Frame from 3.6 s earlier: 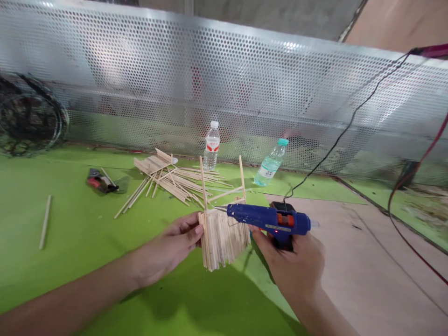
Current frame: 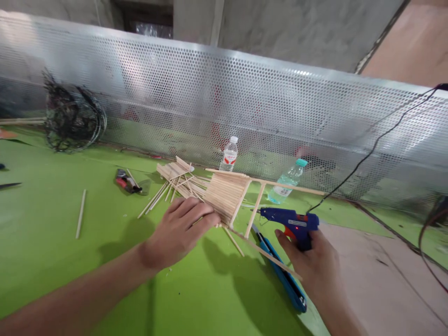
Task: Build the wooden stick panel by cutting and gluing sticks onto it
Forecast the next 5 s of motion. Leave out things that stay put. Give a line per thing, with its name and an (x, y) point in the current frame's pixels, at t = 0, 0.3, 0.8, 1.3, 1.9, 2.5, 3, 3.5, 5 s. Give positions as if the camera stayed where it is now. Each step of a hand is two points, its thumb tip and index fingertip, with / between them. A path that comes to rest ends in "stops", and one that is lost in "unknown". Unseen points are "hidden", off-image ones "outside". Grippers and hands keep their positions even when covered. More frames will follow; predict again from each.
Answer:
blue hot glue gun: hidden (339, 222) (332, 227) (375, 231) (339, 250) (334, 244) stops
wooden stick panel with legs: (231, 198) (220, 192) (228, 207) (232, 207) (240, 232) (238, 236) (241, 236) stops
left hand: (204, 216)/(218, 219) (191, 211)/(215, 212) (199, 225)/(219, 225) (203, 225)/(219, 226) (219, 245)/(223, 248) (214, 250)/(224, 244) (214, 249)/(226, 241) (215, 251)/(227, 240) (218, 249)/(226, 249)

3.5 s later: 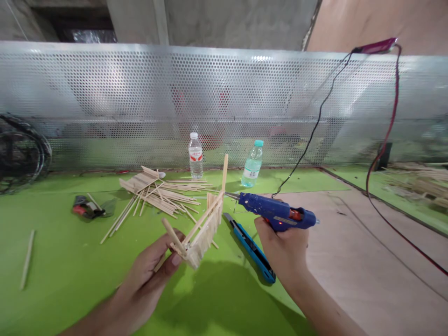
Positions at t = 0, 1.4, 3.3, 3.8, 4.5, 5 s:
blue hot glue gun: (278, 212) (279, 211) (230, 170) (228, 172) (225, 175) (225, 175)
wooden stick panel with legs: (205, 231) (205, 229) (171, 195) (177, 192) (194, 205) (196, 219)
bundle of short wooden sticks: hidden (180, 248) (160, 212) (165, 218) (182, 232) hidden
left hand: (176, 252)/(191, 237) (178, 250)/(192, 246) (159, 211)/(169, 208) (163, 216)/(174, 226) (180, 234)/(189, 239) (175, 249)/(194, 241)
right hand: (260, 216)/(260, 215) (262, 216)/(264, 211) (226, 172)/(231, 169) unknown

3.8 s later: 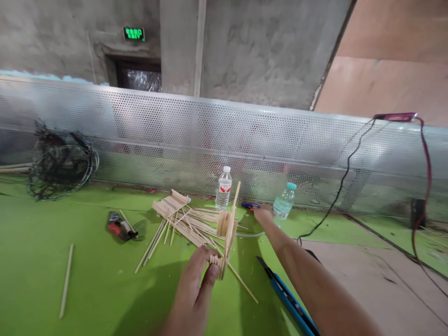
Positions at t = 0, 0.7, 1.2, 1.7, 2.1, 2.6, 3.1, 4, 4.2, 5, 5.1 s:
wooden stick panel with legs: (227, 233) (241, 250) (240, 265) (235, 265) (227, 256) (220, 245) (220, 245) (207, 229) (210, 230) stops
bundle of short wooden sticks: (216, 261) (229, 280) hidden hidden hidden hidden hidden hidden hidden hidden hidden
left hand: (218, 260)/(222, 272) (230, 283)/(235, 290) (219, 299)/(240, 292) (212, 299)/(234, 288) (202, 288)/(225, 276) (196, 275)/(216, 264) (197, 272)/(216, 261) (192, 252)/(205, 248) stops

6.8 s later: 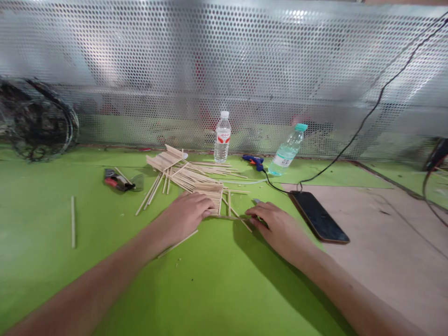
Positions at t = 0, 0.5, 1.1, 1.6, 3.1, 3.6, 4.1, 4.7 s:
wooden stick panel with legs: (213, 200) (213, 200) (212, 200) (212, 201) (240, 210) (240, 210) (223, 196) (216, 190)
left hand: (207, 213)/(215, 213) (206, 213)/(214, 214) (207, 214)/(215, 216) (204, 213)/(213, 215) (216, 228)/(232, 232) (212, 228)/(231, 229) (198, 215)/(214, 212) (201, 212)/(212, 208)
right hand: (254, 217)/(246, 216) (253, 216)/(247, 221) (253, 216)/(246, 222) (254, 216)/(247, 221) (259, 208)/(254, 209) (260, 207)/(257, 209) (287, 268)/(293, 285) (263, 209)/(249, 222)

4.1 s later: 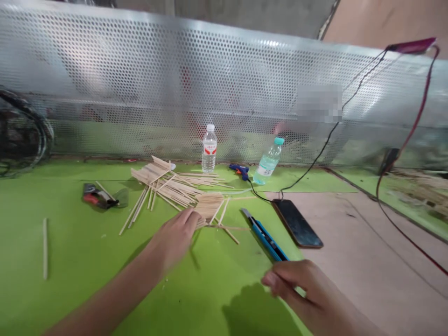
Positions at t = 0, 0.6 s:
wooden stick panel with legs: (211, 208) (204, 203)
right hand: (268, 280)/(273, 296) (246, 222)/(235, 235)

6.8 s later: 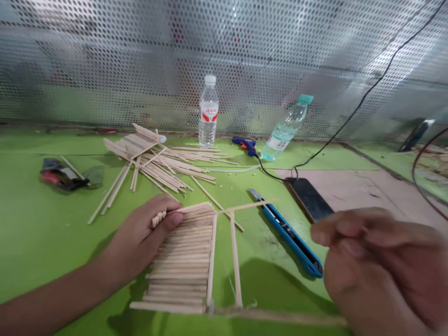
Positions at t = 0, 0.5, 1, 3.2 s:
wooden stick panel with legs: (190, 259) (193, 247) (190, 243) (193, 242)
bundle of short wooden sticks: (175, 214) (173, 194) (182, 196) (167, 191)
left hand: (181, 209)/(179, 220) (171, 194)/(170, 215) (178, 201)/(177, 218) (174, 201)/(179, 176)

